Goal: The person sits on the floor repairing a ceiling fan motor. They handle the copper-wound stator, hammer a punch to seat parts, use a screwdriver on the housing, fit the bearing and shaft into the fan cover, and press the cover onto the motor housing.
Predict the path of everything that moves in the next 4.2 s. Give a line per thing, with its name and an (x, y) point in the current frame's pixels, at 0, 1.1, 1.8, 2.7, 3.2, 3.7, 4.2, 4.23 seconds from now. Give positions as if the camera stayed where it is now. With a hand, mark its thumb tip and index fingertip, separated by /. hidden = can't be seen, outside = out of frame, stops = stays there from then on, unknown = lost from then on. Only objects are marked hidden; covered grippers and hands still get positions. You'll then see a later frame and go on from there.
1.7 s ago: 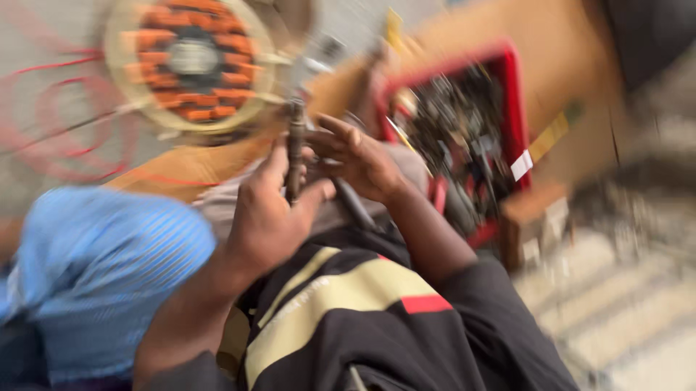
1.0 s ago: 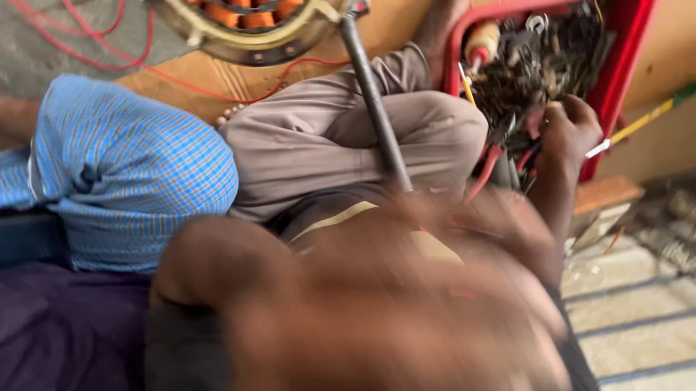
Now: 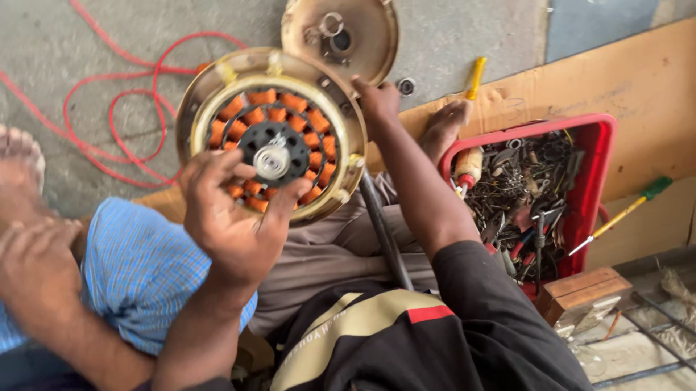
fan motor housing with copper stator and shaft: (272, 141) (272, 141) (272, 141) (272, 141) (272, 141) (272, 141) (291, 91) (292, 92)
round cream fan cover: (339, 35) (398, 37) (515, 88) (367, 290) (367, 342) (416, 366) (544, 249) (543, 250)
left hand: (306, 183)/(237, 149) (318, 181)/(256, 140) (292, 225)/(261, 190) (311, 256)/(311, 206) (309, 265)/(346, 229) (253, 180)/(274, 178) (232, 134)/(239, 120) (236, 137)/(243, 124)
right hand: (348, 64)/(360, 76) (447, 43)/(434, 4) (608, 113)/(576, 98) (459, 303)/(456, 291) (470, 376)/(459, 357) (487, 381)/(504, 350) (603, 278)/(628, 274) (605, 278)/(630, 276)

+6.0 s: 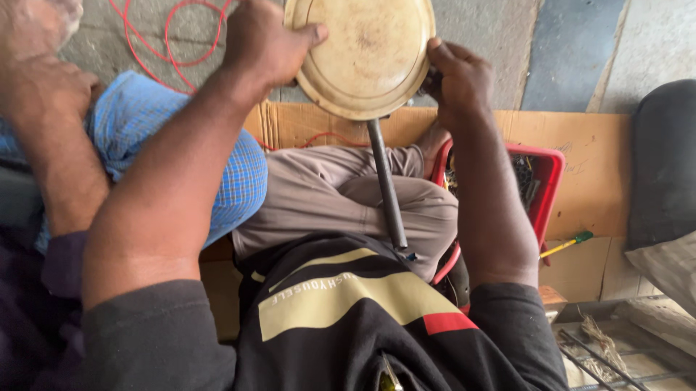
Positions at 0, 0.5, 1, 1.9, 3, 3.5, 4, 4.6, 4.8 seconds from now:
round cream fan cover: (362, 46) (361, 65) (339, 71) (313, 50) hidden hidden (391, 58) (383, 79) (378, 36)
hammer with dark metal handle: (384, 174) (384, 174) (384, 174) (347, 204) (453, 176) (453, 172) (454, 169) (408, 159) (437, 168)

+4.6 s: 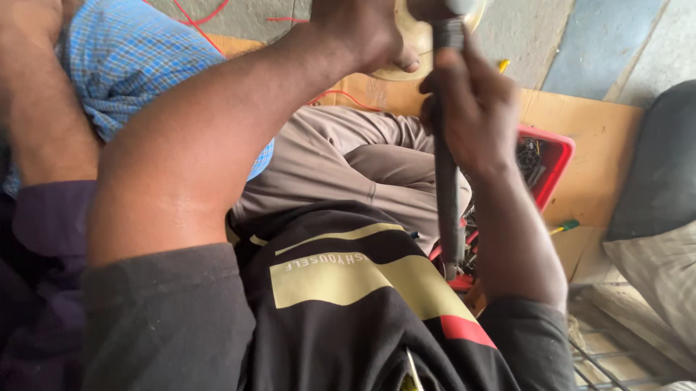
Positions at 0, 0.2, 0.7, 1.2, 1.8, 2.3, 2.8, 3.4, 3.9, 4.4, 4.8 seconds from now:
fan motor housing with copper stator and shaft: hidden hidden hidden hidden (420, 148) (419, 190) (418, 188) (417, 188) (408, 207) stops
round cream fan cover: (413, 38) outside outside (397, 15) (445, 212) hidden hidden hidden (415, 158) stops
hammer with dark metal handle: (448, 141) (472, 152) (402, 160) (404, 109) stops
left hand: (417, 68)/(389, 20) (421, 47)/outside outside outside (377, 109)/(412, 112) (421, 181)/(419, 148) (426, 187)/(416, 145) (421, 192)/(404, 143) (402, 217)/(410, 167) (388, 198)/(384, 169) (389, 194)/(383, 168)
right hand: (450, 40)/(452, 4) (480, 73)/(486, 37) (365, 92)/(377, 75) outside (619, 116)/(521, 137) (464, 205)/(489, 176) (438, 203)/(461, 181) (435, 217)/(456, 190) (458, 215)/(457, 199) stops

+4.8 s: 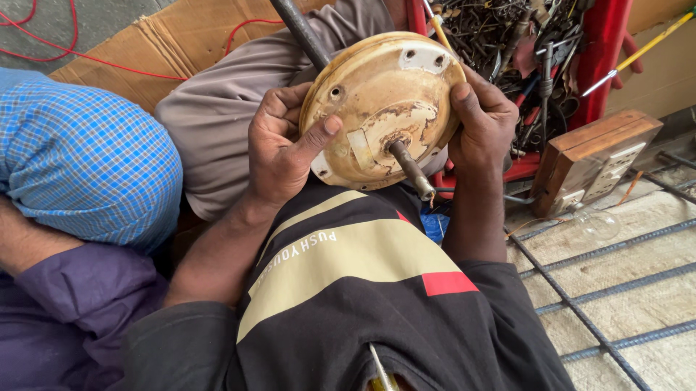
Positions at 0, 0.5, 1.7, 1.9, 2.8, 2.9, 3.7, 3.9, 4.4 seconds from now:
fan motor housing with copper stator and shaft: (384, 114) (383, 112) (7, 96) (10, 97) outside outside (188, 13) outside outside
round cream fan cover: (359, 47) (353, 46) outside (38, 9) outside outside hidden hidden hidden
hammer with dark metal handle: (301, 35) (301, 35) (328, 19) outside (535, 40) stops
left hand: (334, 121)/(318, 90) (335, 114)/(318, 87) (26, 179)/(16, 110) outside outside outside/(1, 97) (155, 47)/(160, 35) (203, 15)/outside (237, 5)/outside
right hand: (463, 88)/(458, 60) (463, 85)/(455, 58) (319, 41)/(325, 28) outside (469, 0)/outside outside outside outside outside

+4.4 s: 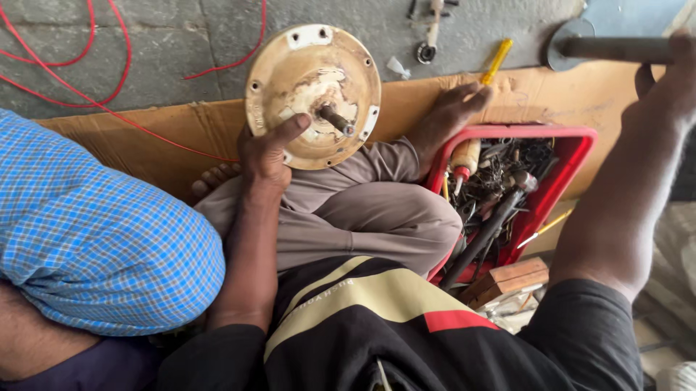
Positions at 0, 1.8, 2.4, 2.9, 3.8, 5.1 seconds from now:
fan motor housing with copper stator and shaft: (313, 98) (294, 86) (292, 84) (298, 80) stops
small dark screw: (412, 9) hidden (361, 73) hidden hidden hidden
left hand: (302, 123)/(284, 91) (269, 91)/(239, 64) (218, 72)/(215, 54) (226, 68)/(215, 50) (229, 62)/(219, 42) (233, 60)/(224, 40)

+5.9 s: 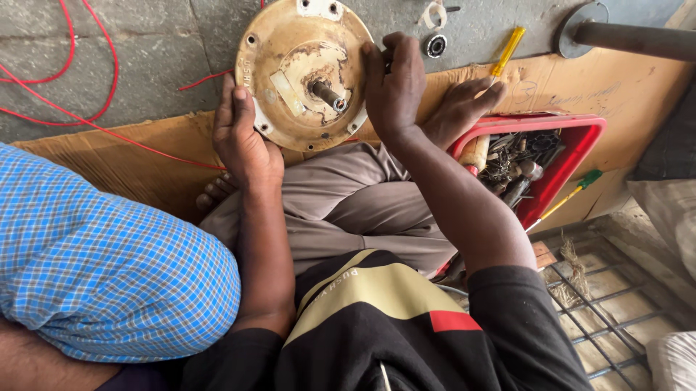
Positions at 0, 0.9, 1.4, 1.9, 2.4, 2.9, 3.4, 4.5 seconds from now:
white plastic ring piece: (434, 15) (434, 15) (434, 15) (434, 15) (434, 15) (433, 4) (517, 25) (498, 33)
small dark screw: hidden hidden hidden hidden hidden hidden (453, 8) (376, 101)
left hand: (233, 60)/(218, 33) (230, 60)/(219, 33) (227, 61)/(216, 35) (225, 61)/(213, 34) (224, 61)/(210, 35) (247, 93)/(242, 82) (256, 88)/(248, 71) (246, 77)/(255, 65)
right hand: (359, 20)/(381, 13) (356, 14)/(375, 3) (355, 17)/(379, 5) (355, 17)/(372, 9) (356, 18)/(372, 13) outside outside (375, 83)/(370, 80)

